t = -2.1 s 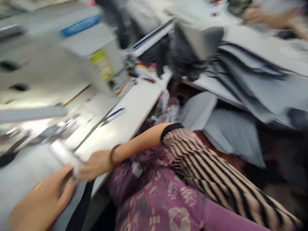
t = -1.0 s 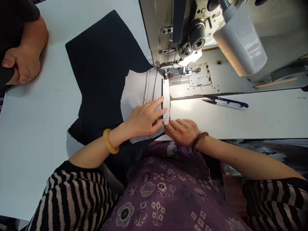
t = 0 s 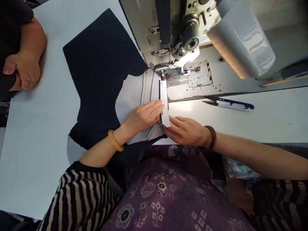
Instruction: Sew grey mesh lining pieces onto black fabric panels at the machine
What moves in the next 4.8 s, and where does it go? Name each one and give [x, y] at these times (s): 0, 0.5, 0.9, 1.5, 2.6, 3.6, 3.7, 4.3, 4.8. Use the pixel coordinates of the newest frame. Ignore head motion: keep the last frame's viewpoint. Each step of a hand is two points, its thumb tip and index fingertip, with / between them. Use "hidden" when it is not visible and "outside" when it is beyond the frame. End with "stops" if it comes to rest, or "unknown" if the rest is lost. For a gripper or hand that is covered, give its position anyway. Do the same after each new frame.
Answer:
black fabric panel with grey lining: [109, 91] [108, 90] [107, 85] [108, 78] [109, 71] [108, 73] [108, 73] [108, 71] [110, 74]
grey strip with black edge: [164, 103] [165, 102] [165, 92] [165, 83] stops
left hand: [159, 112]/[164, 106] [162, 113]/[165, 108] [161, 103]/[163, 101] [160, 91]/[162, 91] [157, 91]/[159, 93] [161, 96]/[159, 99] [162, 95]/[159, 99] [162, 96]/[159, 97] [152, 106]/[159, 101]
right hand: [167, 130]/[167, 129] [168, 128]/[167, 128] [167, 118]/[167, 118] [167, 103]/[167, 105] [168, 98]/[164, 101] [171, 104]/[172, 108] [171, 103]/[172, 108] [172, 102]/[171, 107] [173, 103]/[169, 107]

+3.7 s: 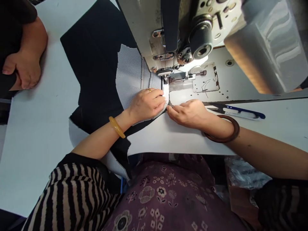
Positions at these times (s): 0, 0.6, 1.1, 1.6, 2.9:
black fabric panel with grey lining: [107, 76] [107, 74] [109, 78] [109, 77] [104, 82]
left hand: [164, 100]/[161, 103] [164, 101]/[161, 102] [153, 111]/[161, 106] [162, 102]/[158, 105] [160, 98]/[162, 102]

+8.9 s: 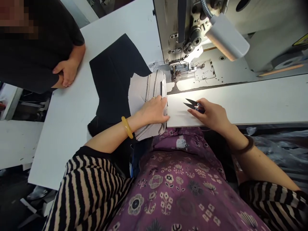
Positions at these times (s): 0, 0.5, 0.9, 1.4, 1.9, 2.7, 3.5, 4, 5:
blue-handled thread snips: [196, 107] [182, 111] [178, 110] [173, 106] [170, 107] [170, 103] [173, 104] [170, 101] [169, 104]
left hand: [167, 116]/[163, 106] [160, 109]/[159, 111] [160, 106]/[160, 109] [163, 100]/[163, 101] [163, 100]/[163, 101] [164, 98]/[164, 99] [162, 97]/[162, 99] [163, 97]/[162, 99] [163, 96]/[160, 103]
right hand: [189, 110]/[194, 107] [176, 114]/[183, 114] [174, 112]/[182, 114] [169, 108]/[176, 110] [168, 107]/[174, 108] [168, 106]/[174, 106] [169, 105]/[175, 106] [168, 104]/[175, 105] [169, 106]/[174, 107]

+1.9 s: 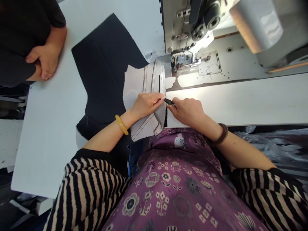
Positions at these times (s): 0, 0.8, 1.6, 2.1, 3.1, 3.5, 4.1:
grey strip with black edge: [162, 87] [162, 83] [162, 84] [162, 85] [160, 87] [167, 94] [164, 87]
blue-handled thread snips: [171, 103] [171, 98] [174, 100] [171, 97] [170, 100] [174, 102] [172, 94]
left hand: [163, 95]/[163, 97] [165, 94]/[164, 94] [162, 92]/[161, 94] [163, 92]/[161, 93] [163, 91]/[159, 99] [163, 90]/[163, 92] [163, 89]/[164, 87]
right hand: [168, 103]/[175, 104] [168, 102]/[175, 102] [170, 101]/[176, 102] [168, 99]/[175, 100] [169, 102]/[175, 103] [172, 105]/[176, 104] [169, 96]/[175, 98]

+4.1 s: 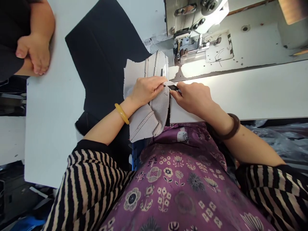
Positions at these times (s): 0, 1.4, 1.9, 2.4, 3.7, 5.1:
grey strip with black edge: [166, 80] [177, 95] [173, 86] [169, 76] [183, 77] [168, 47]

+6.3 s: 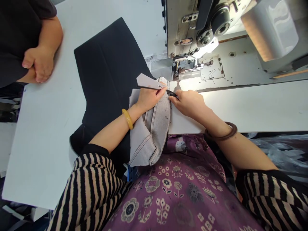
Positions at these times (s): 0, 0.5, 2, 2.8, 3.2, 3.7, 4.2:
black fabric panel with grey lining: [120, 93] [119, 92] [120, 101] [123, 104] [120, 104] stops
grey strip with black edge: [152, 83] [141, 74] hidden [237, 99] stops
blue-handled thread snips: [173, 94] [173, 93] [230, 78] [178, 101] [174, 98] [172, 98] [180, 93]
left hand: [165, 87]/[164, 91] [164, 83]/[163, 90] [161, 97]/[160, 97] [162, 98]/[159, 97] [162, 101]/[159, 99] [164, 102]/[159, 100] [165, 104]/[159, 100]
right hand: [170, 97]/[175, 99] [171, 97]/[177, 98] [217, 90]/[216, 89] [164, 109]/[166, 106] [163, 105]/[167, 107] [165, 105]/[168, 109] [169, 100]/[174, 103]

